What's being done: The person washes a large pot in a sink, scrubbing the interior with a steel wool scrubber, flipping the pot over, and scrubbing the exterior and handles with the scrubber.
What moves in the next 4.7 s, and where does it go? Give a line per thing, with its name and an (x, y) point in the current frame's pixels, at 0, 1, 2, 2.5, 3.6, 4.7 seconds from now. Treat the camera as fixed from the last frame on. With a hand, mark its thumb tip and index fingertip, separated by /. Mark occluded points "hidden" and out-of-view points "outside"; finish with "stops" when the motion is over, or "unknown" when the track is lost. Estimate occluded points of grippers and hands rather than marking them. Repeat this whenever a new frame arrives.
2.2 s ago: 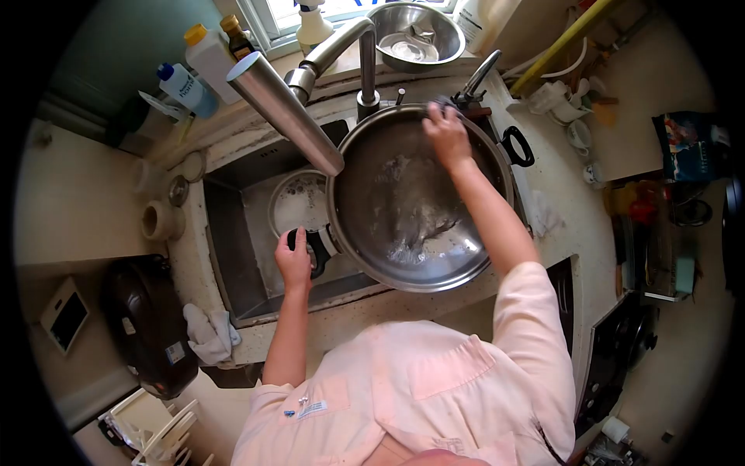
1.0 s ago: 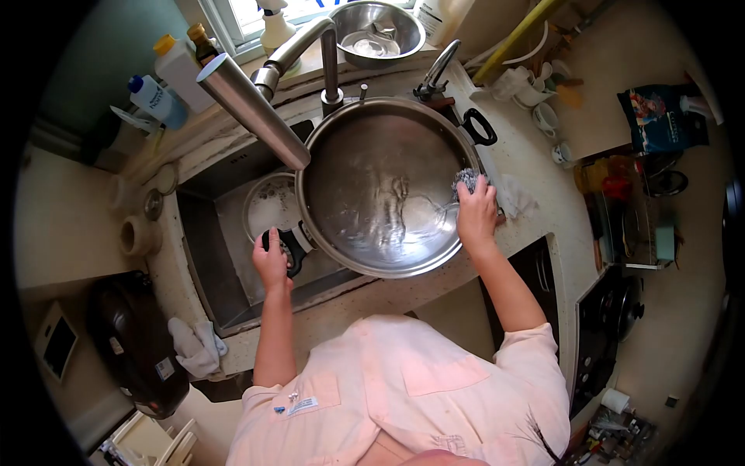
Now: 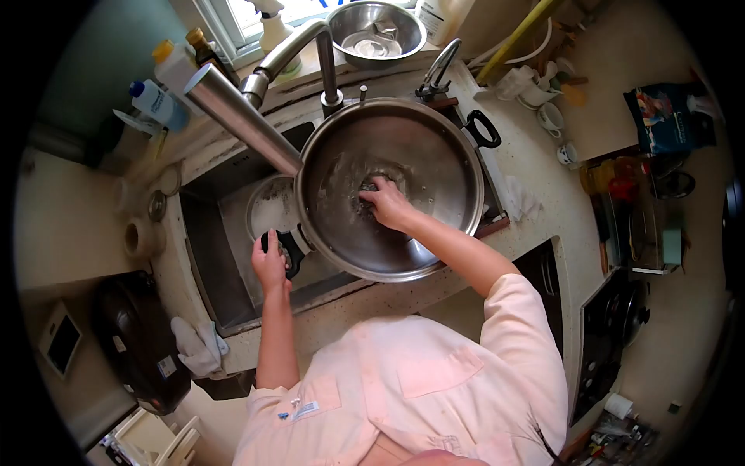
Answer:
large steel wok with black handles: (390, 190) (380, 196) (388, 193) (387, 194) (382, 197) (361, 210)
steel wool scrubber: (369, 190) (324, 219) (375, 224) (355, 186) (299, 185) (274, 218)
right hand: (378, 202)/(363, 196) (333, 232)/(320, 216) (392, 224)/(372, 227) (374, 192)/(347, 186) (307, 195)/(299, 181) (285, 234)/(286, 231)

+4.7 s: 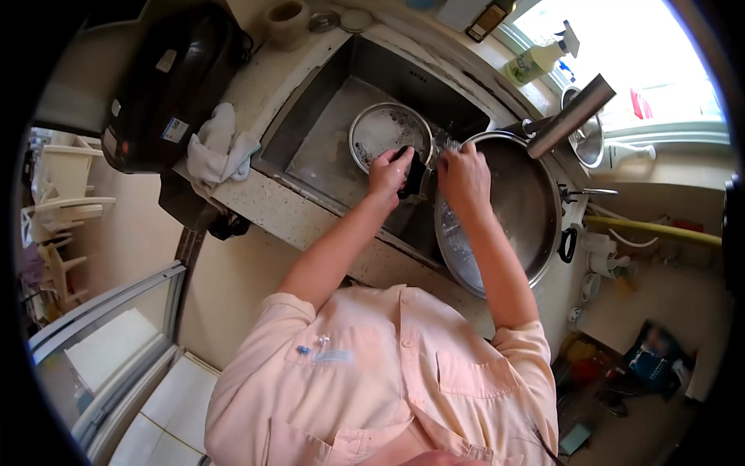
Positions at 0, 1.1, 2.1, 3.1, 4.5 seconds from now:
steel wool scrubber: (449, 147) (441, 158) (436, 158) (470, 190) (484, 192)
left hand: (410, 147)/(409, 157) (412, 148)/(414, 154) (399, 143)/(401, 162) (391, 144)/(403, 153) (403, 142)/(406, 148)
right hand: (444, 165)/(443, 164) (430, 173)/(430, 162) (425, 172)/(425, 159) (465, 193)/(471, 178) (484, 198)/(493, 183)

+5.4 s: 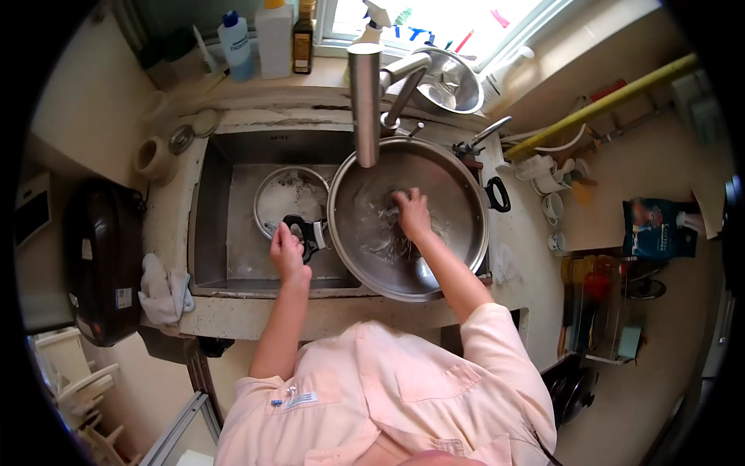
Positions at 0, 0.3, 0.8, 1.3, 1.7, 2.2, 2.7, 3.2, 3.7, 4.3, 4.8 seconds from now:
large steel wok with black handles: (407, 219) (411, 220) (412, 220) (412, 219) (411, 220) (410, 220) (409, 220) (409, 220) (407, 218) (408, 222) (382, 217)
steel wool scrubber: (402, 200) (374, 143) (404, 202) (494, 191) (510, 175) (493, 176) (409, 217) (387, 198) (409, 200) (500, 204) (498, 212)
left hand: (281, 223)/(290, 226) (282, 226)/(290, 227) (281, 226)/(289, 229) (281, 228)/(290, 232) (282, 232)/(290, 239) (280, 230)/(289, 237) (280, 228)/(288, 233) (280, 228)/(288, 230) (279, 225)/(287, 229) (281, 228)/(288, 229) (244, 211)/(251, 213)
right hand: (404, 207)/(397, 197) (377, 158)/(367, 146) (414, 211)/(409, 206) (490, 200)/(490, 187) (506, 176)/(509, 172) (490, 185)/(490, 173) (413, 228)/(407, 215) (397, 208)/(390, 197) (416, 206)/(414, 187) (501, 202)/(498, 200) (501, 210)/(498, 206)

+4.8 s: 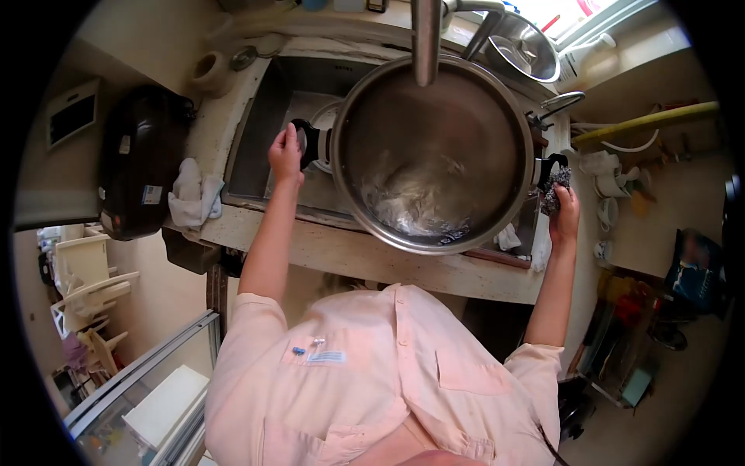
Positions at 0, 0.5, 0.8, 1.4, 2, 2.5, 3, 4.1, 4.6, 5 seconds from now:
large steel wok with black handles: (432, 155) (397, 165) (409, 167) (422, 181) (381, 162) (321, 105) (252, 92) (284, 134) (260, 122) (314, 144)
steel wool scrubber: (555, 186) (547, 168) (568, 129) (598, 65) (546, 165) (476, 157) (384, 145) hidden hidden (419, 155)
left hand: (291, 123)/(298, 128) (280, 140)/(287, 147) (311, 157)/(311, 165) (346, 179)/(346, 188) (262, 124)/(266, 133) (183, 65)/(189, 85) (92, 68)/(101, 69) outside unknown
right hand: (559, 185)/(556, 181) (556, 163)/(547, 153) (583, 124)/(569, 106) (625, 60)/(600, 44) (561, 158)/(550, 154) (491, 150)/(473, 142) (400, 136)/(382, 130) (323, 165)/(304, 168) (360, 126)/(334, 124) (431, 144)/(417, 136)

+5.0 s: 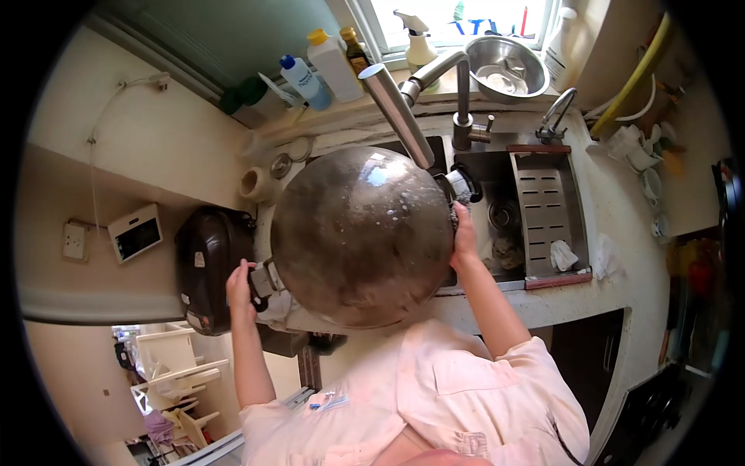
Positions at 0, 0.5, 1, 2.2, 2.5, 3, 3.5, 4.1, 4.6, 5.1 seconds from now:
large steel wok with black handles: (362, 235) (467, 223) (476, 221) (477, 219) (476, 220) (475, 218) (481, 220) stops
steel wool scrubber: (454, 217) (546, 220) (548, 220) hidden hidden hidden hidden (553, 239) stops
steel swivel faucet spout: (397, 115) (397, 115) (397, 115) (397, 115) (397, 115) (397, 115) (398, 114) (406, 116) (415, 123) (412, 122)
left hand: (243, 261)/(253, 266) (359, 223)/(365, 231) (378, 221)/(384, 228) (375, 234)/(383, 237) (375, 235)/(382, 237) (376, 238)/(379, 238) (430, 112)/(421, 96) (434, 111)/(428, 97) (436, 110)/(428, 119) (436, 107)/(432, 118)
right hand: (460, 204)/(448, 200) (554, 208)/(548, 207) (556, 209)/(548, 209) (479, 119)/(486, 129) (482, 122)/(488, 134) (481, 136)/(492, 123) (467, 267)/(465, 262) (475, 277)/(472, 273) (479, 278)/(474, 273) (536, 266)/(537, 255)

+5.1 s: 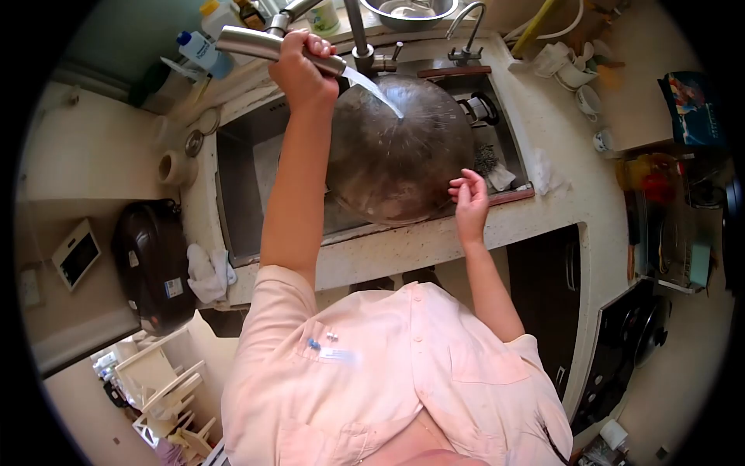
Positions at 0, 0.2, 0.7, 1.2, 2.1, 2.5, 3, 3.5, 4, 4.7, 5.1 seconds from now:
large steel wok with black handles: (400, 149) (400, 149) (400, 149) (400, 149) (396, 149) (404, 147) (402, 148) (341, 162) (235, 201) (201, 233) (269, 209)
left hand: (304, 29)/(301, 41) (302, 34)/(298, 41) (300, 35)/(297, 42) (298, 37)/(295, 40) (301, 178)/(294, 180) (289, 178)/(299, 185) (280, 180)/(290, 187) (226, 202)/(231, 209) (111, 246)/(117, 259) (80, 240)/(77, 252) (159, 227)/(161, 233)
right hand: (463, 183)/(462, 172) (469, 182)/(468, 170) (469, 190)/(467, 180) (460, 189)/(455, 179) (395, 44)/(407, 46) (439, 75)/(459, 66) (481, 96)/(484, 103) (446, 90)/(446, 102) (345, 136)/(343, 146) (326, 178)/(322, 197) (407, 154)/(396, 154)

